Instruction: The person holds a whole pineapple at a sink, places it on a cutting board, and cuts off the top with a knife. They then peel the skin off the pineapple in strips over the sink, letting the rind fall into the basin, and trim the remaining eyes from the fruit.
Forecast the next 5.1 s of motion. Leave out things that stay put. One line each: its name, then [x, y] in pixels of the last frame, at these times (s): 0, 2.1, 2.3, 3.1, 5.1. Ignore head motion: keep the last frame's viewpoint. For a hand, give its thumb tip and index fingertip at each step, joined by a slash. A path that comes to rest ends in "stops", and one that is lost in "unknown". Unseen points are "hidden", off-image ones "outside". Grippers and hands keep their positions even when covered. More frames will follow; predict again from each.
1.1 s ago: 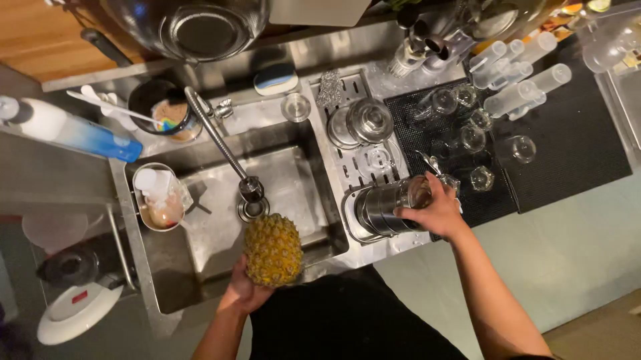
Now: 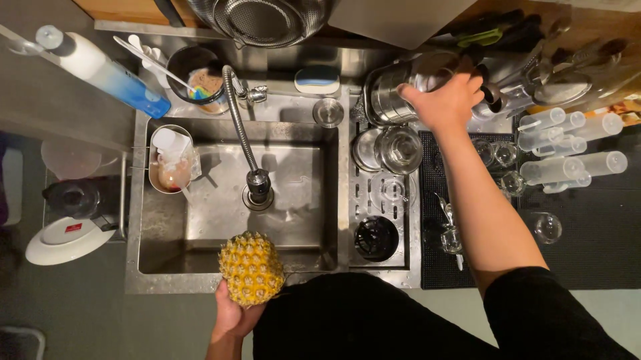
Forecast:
pineapple: [250, 268] [221, 304] [224, 308] [309, 249] [347, 254]
tall steel canister: [409, 92] [418, 118] stops
white cutting board: [396, 19] hidden hidden [360, 268] [363, 253]
left hand: [218, 281]/[250, 257] [191, 325]/[216, 286] [192, 331]/[219, 291] [292, 248]/[304, 238] [320, 285]/[301, 235]

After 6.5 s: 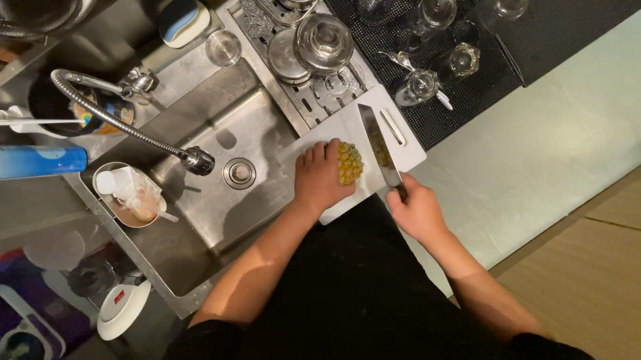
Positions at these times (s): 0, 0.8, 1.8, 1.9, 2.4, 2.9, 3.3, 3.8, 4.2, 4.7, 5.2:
pineapple: [339, 164] [341, 160] [341, 154] [342, 156] [339, 149] [342, 152] [343, 158] [335, 178] [320, 177] [229, 240] [241, 225]
kitchen knife: [382, 152] [361, 152] [354, 137] [359, 141] [353, 135] [357, 150] [360, 152] [364, 155] [398, 152] [271, 191] [280, 183]
pineapple crown trimmings: hidden hidden hidden hidden hidden [363, 144] [363, 144] [363, 144] [363, 144] [272, 192] [197, 220]
left hand: [353, 186]/[335, 141] [357, 181]/[332, 134] [353, 176]/[335, 134] [354, 177]/[335, 133] [356, 169]/[335, 134] [361, 172]/[336, 133] [357, 177]/[337, 140] [346, 200]/[330, 155] [336, 194]/[300, 158] [194, 238]/[230, 220] [209, 223]/[238, 208]
right hand: [392, 188]/[394, 178] [381, 178]/[386, 176] [380, 163]/[379, 155] [381, 167]/[380, 158] [377, 162]/[375, 152] [380, 176]/[381, 165] [378, 181]/[382, 173] [377, 183]/[385, 180] [404, 187]/[411, 176] [302, 216]/[293, 195] [295, 208]/[301, 205]

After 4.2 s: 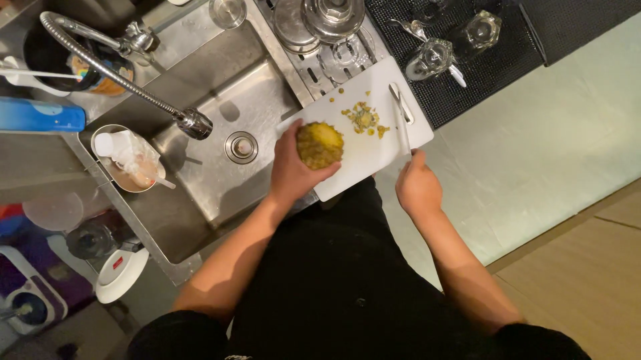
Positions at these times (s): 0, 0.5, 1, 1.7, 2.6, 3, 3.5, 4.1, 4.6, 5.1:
pineapple: [319, 145] [222, 204] [236, 192] [324, 147] [330, 147] [330, 145] [328, 147] [332, 142] [323, 146] [266, 158]
kitchen knife: [403, 126] [268, 160] [277, 151] [348, 141] [345, 147] [345, 146] [345, 132] [349, 140] [347, 138] [361, 153]
pineapple crown trimmings: [364, 118] [271, 165] [195, 190] stops
round pineapple end slice: hidden hidden hidden hidden hidden hidden hidden [354, 124] [354, 124] [333, 143]
left hand: [334, 164]/[299, 124] [186, 199]/[223, 185] [202, 187]/[233, 175] [323, 153]/[282, 151] [341, 174]/[326, 118] [340, 171]/[326, 119] [339, 171]/[327, 120] [339, 170]/[329, 119] [338, 168]/[323, 118] [244, 145]/[269, 139]
right hand: [406, 163]/[414, 153] [299, 188]/[291, 166] [291, 177]/[298, 175] [359, 180]/[364, 167] [357, 179]/[364, 178] [361, 181]/[367, 175] [361, 171]/[364, 165] [361, 173]/[363, 178] [360, 167]/[367, 164] [362, 189]/[367, 180]

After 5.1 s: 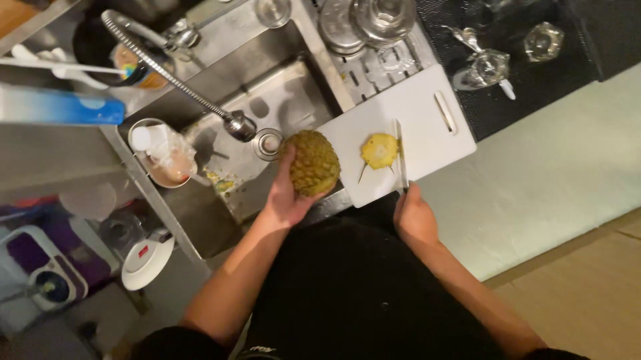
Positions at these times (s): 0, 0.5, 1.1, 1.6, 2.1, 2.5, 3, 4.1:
pineapple: [311, 163] [311, 176] [373, 160] [374, 163] [372, 158] [371, 155] [373, 150] [381, 154]
kitchen knife: [402, 160] [356, 162] [397, 152] [395, 149] [379, 157] [378, 157] [379, 155] [367, 148]
round pineapple end slice: [380, 151] [300, 163] [234, 173] stops
left hand: [292, 150]/[314, 143] [278, 162]/[320, 164] [346, 143]/[384, 174] [385, 202]/[353, 143] [381, 186]/[358, 132] [389, 181]/[357, 130] [393, 173]/[351, 130] [410, 156]/[366, 154]
right hand: [401, 197]/[406, 188] [369, 194]/[370, 177] [408, 187]/[411, 171] [412, 189]/[413, 168] [413, 201]/[406, 176] [414, 199]/[409, 176] [425, 180]/[416, 160] [423, 147]/[409, 136]

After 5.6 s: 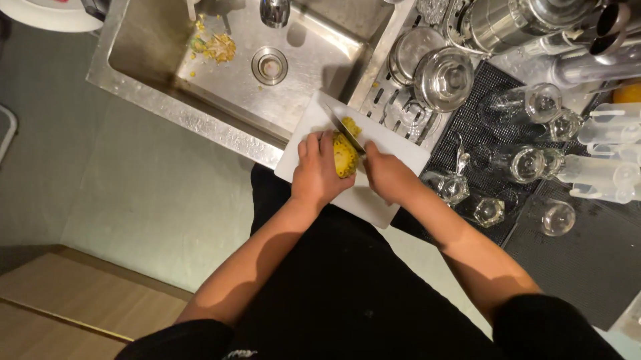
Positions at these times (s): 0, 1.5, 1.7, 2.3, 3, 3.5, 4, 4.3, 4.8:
kitchen knife: [349, 136] [360, 151] [377, 147] [402, 165] [403, 168] [398, 169] [354, 123] [382, 107] [405, 145]
strip of pineapple rind: [351, 127] [351, 127] [351, 127] [363, 141] [243, 58] stops
left hand: [352, 178]/[331, 131] [352, 187]/[340, 134] [363, 171]/[346, 114] [364, 128]/[365, 125] [377, 87]/[375, 80] [363, 71]/[359, 67] [322, 113]/[330, 104] [308, 115]/[302, 108] [268, 100]/[249, 76]
right hand: [369, 168]/[371, 157] [373, 179]/[378, 173] [384, 181]/[391, 176] [395, 197]/[401, 199] [396, 199]/[400, 200] [390, 199]/[395, 199] [354, 160]/[352, 162] [371, 151]/[371, 152] [399, 181]/[407, 181]

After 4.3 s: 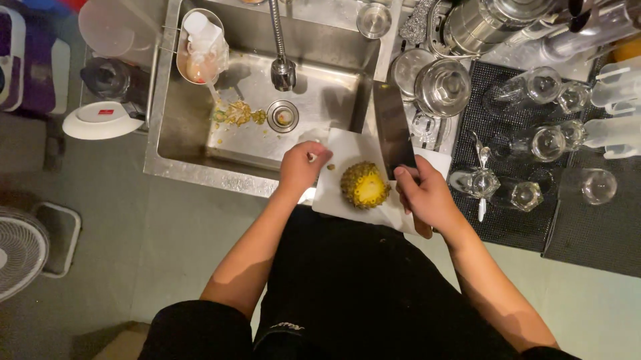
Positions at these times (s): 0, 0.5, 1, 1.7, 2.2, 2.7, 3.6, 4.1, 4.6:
kitchen knife: [396, 132] [426, 158] [400, 177] [372, 180] [368, 189] [370, 189] [363, 174] [372, 174] [365, 167]
left hand: [331, 154]/[324, 149] [292, 149]/[272, 133] [375, 208]/[372, 161] [374, 209]/[349, 169] [377, 201]/[346, 168] [377, 201]/[348, 167] [377, 198]/[349, 170] stops
right hand: [397, 172]/[397, 172] [429, 191]/[437, 189] [415, 202]/[420, 200] [405, 213]/[404, 199] [402, 220]/[402, 204] [404, 221]/[405, 214] [405, 209]/[398, 191] [404, 200]/[402, 189] [397, 190]/[393, 178]

